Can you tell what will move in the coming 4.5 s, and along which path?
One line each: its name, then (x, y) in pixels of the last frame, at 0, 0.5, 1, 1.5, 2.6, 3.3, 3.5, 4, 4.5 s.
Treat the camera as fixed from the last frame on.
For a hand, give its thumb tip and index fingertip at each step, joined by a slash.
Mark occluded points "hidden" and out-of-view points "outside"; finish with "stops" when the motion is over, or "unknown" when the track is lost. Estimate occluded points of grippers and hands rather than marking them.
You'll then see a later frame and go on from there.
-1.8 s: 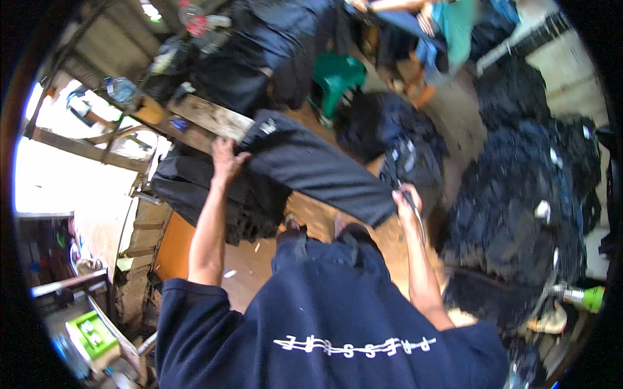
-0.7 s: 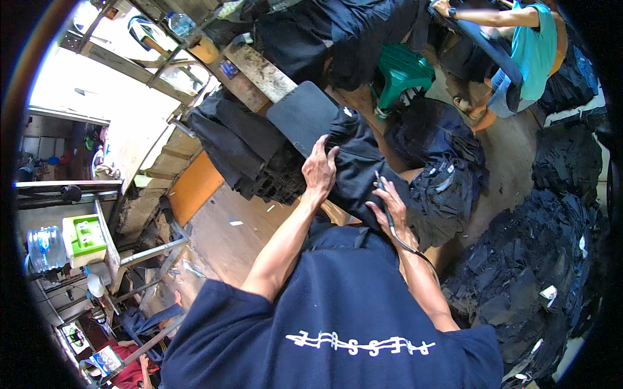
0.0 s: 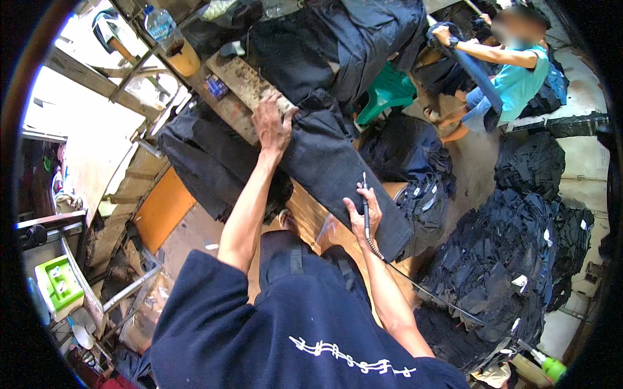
black rotary grinder handpiece: (366, 212) (384, 192) (322, 183) (316, 183) (315, 180) (318, 176) stops
black trousers: (333, 170) (331, 167) (320, 153) (311, 152) (316, 149) stops
left hand: (296, 114)/(279, 100) (296, 169)/(289, 148) (294, 170)/(281, 146) (291, 168)/(282, 147) (295, 172)/(279, 145) stops
right hand: (344, 201)/(358, 191) (379, 178)/(380, 170) (308, 173)/(307, 164) (304, 177)/(302, 166) (305, 174)/(305, 162) (308, 171)/(308, 159) stops

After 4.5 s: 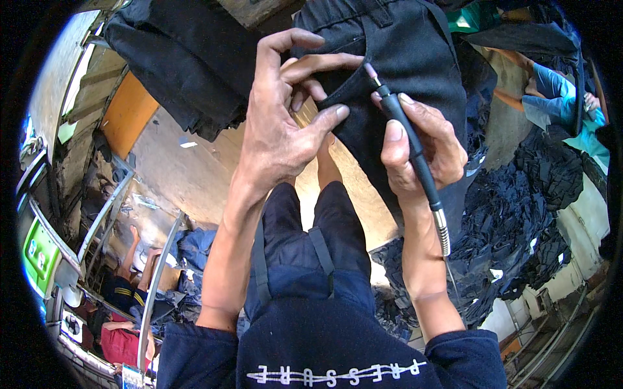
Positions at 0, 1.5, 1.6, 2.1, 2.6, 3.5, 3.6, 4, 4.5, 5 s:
black rotary grinder handpiece: (413, 148) (443, 171) (456, 198) (450, 246) (432, 259) (428, 264) (430, 263) (433, 257) (436, 255) (472, 236)
black trousers: (414, 73) (364, 75) (367, 87) (417, 176) (425, 196) (423, 208) (423, 208) (422, 200) (418, 198) (447, 203)
left hand: (345, 112)/(312, 45) outside outside (416, 226)/(388, 199) (412, 230)/(402, 206) (405, 232)/(396, 220) (405, 232)/(396, 219) (404, 226)/(396, 213) (404, 227)/(392, 208) (436, 222)/(453, 220)
right hand: (387, 121)/(404, 100) (432, 144)/(440, 126) (450, 166)/(452, 150) (443, 232)/(453, 224) (424, 247)/(432, 240) (422, 250)/(430, 245) (422, 250)/(430, 245) (428, 243)/(436, 237) (431, 241)/(441, 235) (485, 224)/(487, 207)

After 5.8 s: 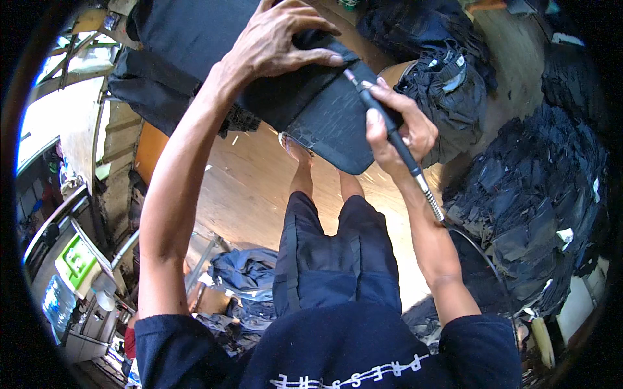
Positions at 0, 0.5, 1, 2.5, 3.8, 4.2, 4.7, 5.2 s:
black rotary grinder handpiece: (395, 138) (380, 128) (371, 132) (363, 137) (341, 154) (339, 156) (330, 165) (337, 159)
black trousers: (219, 44) (273, 82) (281, 91) (287, 89) (296, 85) stops
left hand: (341, 66)/(338, 24) (346, 68)/(329, 42) (349, 66)/(327, 41) (350, 63)/(323, 36) (354, 58)/(325, 34) stops
right hand: (376, 105)/(381, 83) (363, 109)/(363, 88) (357, 115)/(352, 93) (352, 120)/(344, 100) (334, 139)/(326, 119) (332, 141)/(324, 121) (318, 152)/(306, 136) (327, 144)/(319, 124)

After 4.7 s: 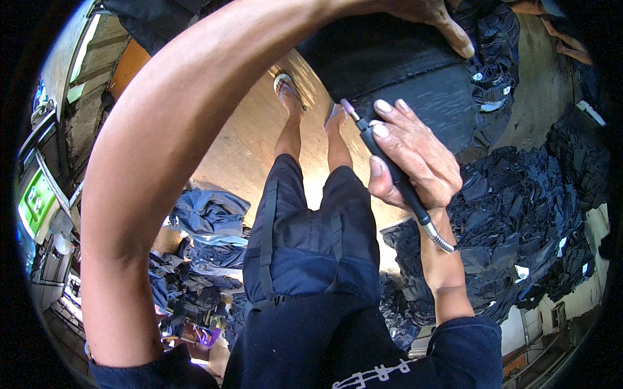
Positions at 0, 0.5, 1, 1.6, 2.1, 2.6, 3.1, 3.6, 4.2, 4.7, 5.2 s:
black rotary grinder handpiece: (393, 173) (404, 170) (416, 166) (406, 175) (474, 76) (484, 68) (478, 158) (470, 167) (468, 260) (434, 242) (422, 247)
black trousers: (375, 47) (373, 44) (371, 44) (372, 43) outside outside outside (332, 0) (411, 141) (334, 129) (139, 52)
left hand: (461, 59)/(432, 8) (460, 57)/(426, 4) (459, 60)/(425, 5) (459, 52)/(433, 5) (329, 38)/(296, 13) (355, 76)/(331, 69) unknown
right hand: (378, 148)/(376, 125) (395, 143)/(397, 116) (407, 139)/(413, 112) (402, 146)/(404, 118) (431, 34)/(455, 31) (432, 37)/(455, 33) (465, 120)/(476, 120) (468, 127)/(477, 132) (479, 232)/(484, 235) (439, 218)/(443, 218) (424, 207)/(431, 210)

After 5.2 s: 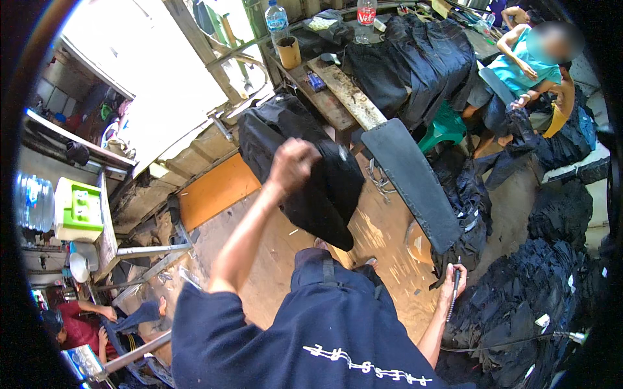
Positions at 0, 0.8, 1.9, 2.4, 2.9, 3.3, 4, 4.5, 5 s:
black rotary grinder handpiece: (456, 286) (440, 295) (477, 268) (441, 273) (433, 266) (435, 212) (428, 178) (448, 205) (447, 196)
black trousers: (321, 190) (290, 137) stops
black trousers with white logo: (469, 229) (469, 229) (492, 242) (452, 258) (453, 241) (435, 185) (410, 164) (412, 171) (416, 163)
left hand: (313, 157)/(312, 156) (380, 238)/(395, 230) (457, 186)/(455, 185) (447, 244)/(449, 240) (448, 217)/(456, 226) (411, 143)/(418, 136) (384, 141)/(385, 119) (394, 159)/(387, 147) (394, 158)/(396, 136)
right hand: (450, 265)/(453, 268) (446, 275)/(446, 276) (474, 257)/(486, 258) (439, 261)/(454, 267) (433, 252)/(447, 256) (424, 201)/(437, 201) (418, 167)/(431, 165) (441, 183)/(448, 185) (447, 181)/(445, 177)

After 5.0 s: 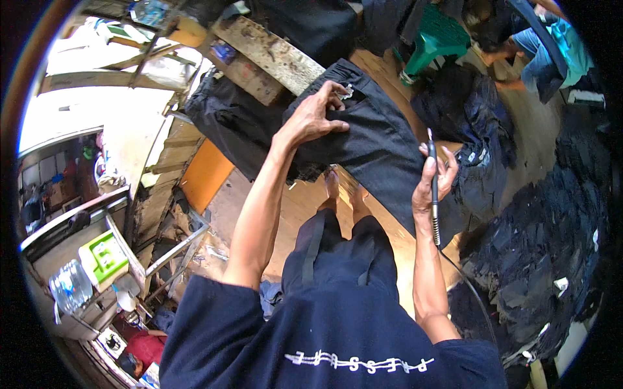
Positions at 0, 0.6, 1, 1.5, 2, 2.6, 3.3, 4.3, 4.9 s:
black rotary grinder handpiece: (434, 180) (364, 151) (363, 150) (365, 150) (368, 150) (371, 149) (376, 148) (383, 151) (431, 192)
black trousers with white logo: (375, 141) (368, 122) (367, 122) (370, 122) (373, 122) (374, 122) (372, 121) (360, 136) (381, 147)
left hand: (347, 127)/(344, 92) (339, 126)/(340, 93) (340, 124)/(339, 89) (343, 125)/(332, 91) (341, 124)/(334, 88) (341, 124)/(333, 87) (340, 127)/(332, 89) (339, 130)/(344, 98) (348, 136)/(310, 94)
right hand: (432, 158)/(432, 146) (355, 142)/(357, 126) (354, 140)/(355, 126) (358, 139)/(358, 126) (361, 140)/(362, 126) (364, 138)/(366, 125) (368, 137)/(371, 123) (375, 133)/(379, 122) (421, 159)/(431, 158)

